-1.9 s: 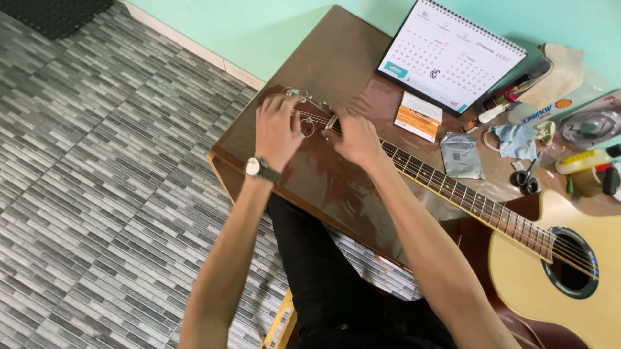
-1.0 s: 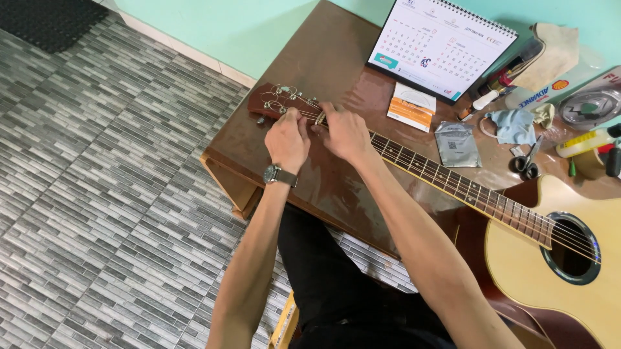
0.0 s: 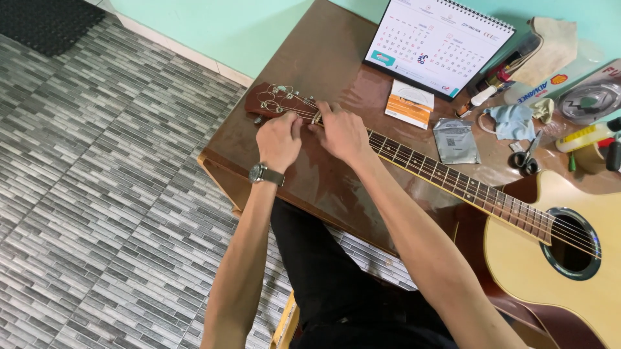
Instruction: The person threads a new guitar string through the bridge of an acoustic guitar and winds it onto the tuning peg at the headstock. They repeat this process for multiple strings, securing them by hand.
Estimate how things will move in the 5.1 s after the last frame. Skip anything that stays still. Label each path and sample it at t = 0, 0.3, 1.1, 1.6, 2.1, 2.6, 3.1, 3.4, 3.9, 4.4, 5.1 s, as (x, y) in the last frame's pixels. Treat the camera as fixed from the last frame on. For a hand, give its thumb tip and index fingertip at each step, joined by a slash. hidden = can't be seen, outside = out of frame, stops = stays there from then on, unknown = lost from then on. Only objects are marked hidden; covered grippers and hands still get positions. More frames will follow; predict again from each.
bronze guitar string: (305, 116) (302, 119) (292, 117) (297, 116) (295, 115) (287, 149) (287, 144) (286, 153) (289, 155) (291, 141) (290, 150)
left hand: (300, 121)/(295, 127) (296, 118)/(294, 124) (299, 141)/(292, 140) (309, 149)/(304, 146) (313, 156)/(307, 151) (288, 121)/(291, 116) (289, 117)/(291, 116) (291, 114)/(293, 112) (293, 111)/(294, 112) (292, 113)/(292, 111) (291, 114)/(289, 112)
right hand: (313, 130)/(319, 106) (312, 130)/(318, 108) (315, 124)/(313, 111) (313, 118)/(310, 114) (309, 130)/(315, 122) (315, 143)/(311, 139) (322, 132)/(319, 125) (314, 146)/(310, 137) (314, 145)/(308, 140) (328, 123)/(321, 113) (318, 131)/(314, 125)

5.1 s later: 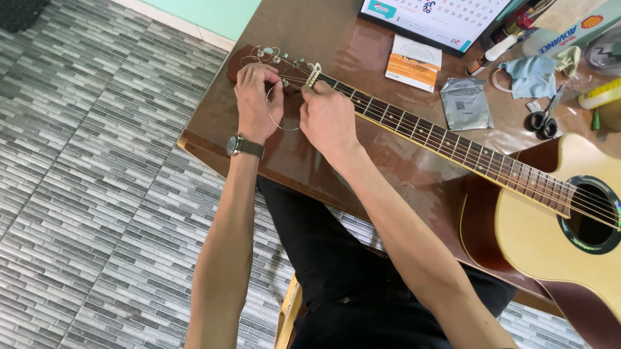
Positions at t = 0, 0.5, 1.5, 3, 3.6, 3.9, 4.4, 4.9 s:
bronze guitar string: (279, 126) (280, 126) (278, 128) (278, 116) (282, 107) (281, 102) (285, 101) (287, 111)
left hand: (277, 83)/(275, 82) (275, 83)/(275, 81) (276, 83)/(275, 84) (265, 74)/(270, 76) (259, 73)/(259, 73) (271, 77)/(273, 68) (277, 73)/(277, 74) (277, 77)/(272, 77)
right hand: (310, 102)/(305, 95) (311, 101)/(309, 99) (308, 105)/(305, 101) (300, 91)/(303, 95) (311, 93)/(303, 98) (312, 88)/(305, 94) (297, 84)/(299, 86) (293, 107)/(307, 108)

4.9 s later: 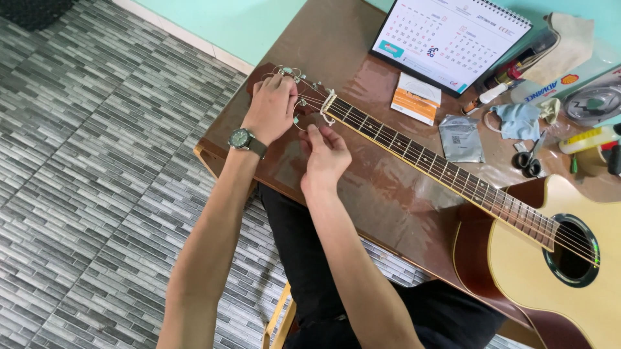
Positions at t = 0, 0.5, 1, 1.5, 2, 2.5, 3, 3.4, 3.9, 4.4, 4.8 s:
bronze guitar string: (303, 129) (304, 124) (301, 129) (293, 106) (300, 111) (302, 109) (303, 108) (306, 106) (304, 107) stops
right hand: (311, 125)/(323, 128) (320, 119)/(323, 112) (318, 124)/(320, 110) (298, 121)/(310, 112) (310, 121)/(309, 112) (309, 113)/(305, 106) (309, 113)/(303, 108) (311, 115)/(313, 108) (316, 114)/(314, 111) (313, 111)/(310, 108) (313, 111)/(310, 107)

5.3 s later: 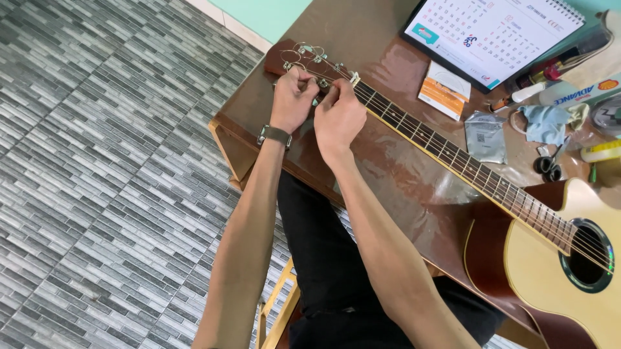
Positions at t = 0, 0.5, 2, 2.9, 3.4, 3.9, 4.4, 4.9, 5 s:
right hand: (336, 90)/(333, 86) (333, 90)/(331, 86) (333, 83)/(327, 84) (332, 85)/(330, 84) (329, 86)/(329, 89) (335, 86)/(339, 86) (334, 86)/(342, 79) (323, 84)/(336, 79) (326, 85)/(335, 81)

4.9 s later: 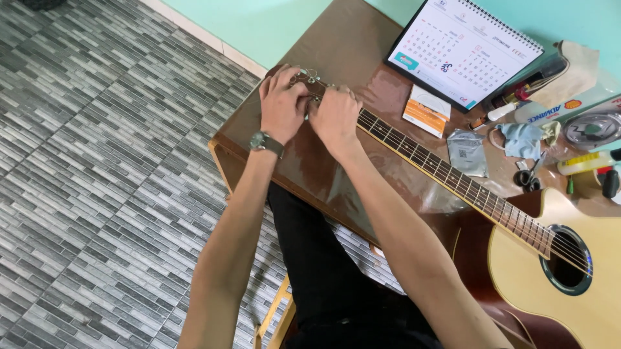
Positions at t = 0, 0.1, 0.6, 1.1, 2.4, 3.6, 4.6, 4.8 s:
bronze guitar string: (312, 98) (312, 98) (313, 101) (314, 100) (311, 113) (279, 116) stops
left hand: (307, 98)/(304, 96) (307, 99)/(306, 96) (306, 99)/(305, 97) (307, 99)/(309, 98) (300, 111)/(314, 99) (272, 104)/(286, 105) stops
right hand: (315, 104)/(326, 100) (318, 105)/(326, 102) (318, 110)/(326, 106) (319, 108)/(327, 106) (322, 121)/(331, 117) (347, 139)/(350, 131) (348, 125)/(341, 122) (346, 128)/(340, 123)

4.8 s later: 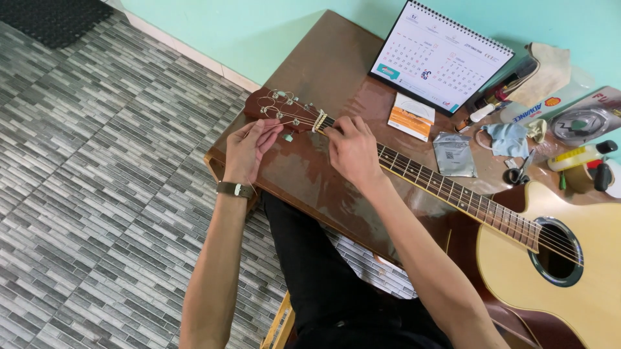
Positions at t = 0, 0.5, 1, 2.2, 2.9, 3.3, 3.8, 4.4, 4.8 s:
bronze guitar string: (272, 127) (273, 128) (271, 144) (277, 154) (274, 154) (275, 157) (277, 159) stops
left hand: (261, 120)/(274, 120) (264, 129)/(267, 124) (286, 151)/(279, 135) (290, 133)/(297, 145) (285, 135)/(295, 147) (287, 133)/(285, 137) (291, 137)/(289, 137) (293, 134)/(292, 134) (288, 136)/(284, 132)
right hand: (333, 136)/(327, 132) (331, 145)/(328, 132) (332, 149)/(327, 133) (349, 147)/(329, 129) (347, 146)/(329, 131) (344, 146)/(328, 133) (345, 146)/(330, 133) (405, 166)/(408, 150) (426, 173)/(427, 158)

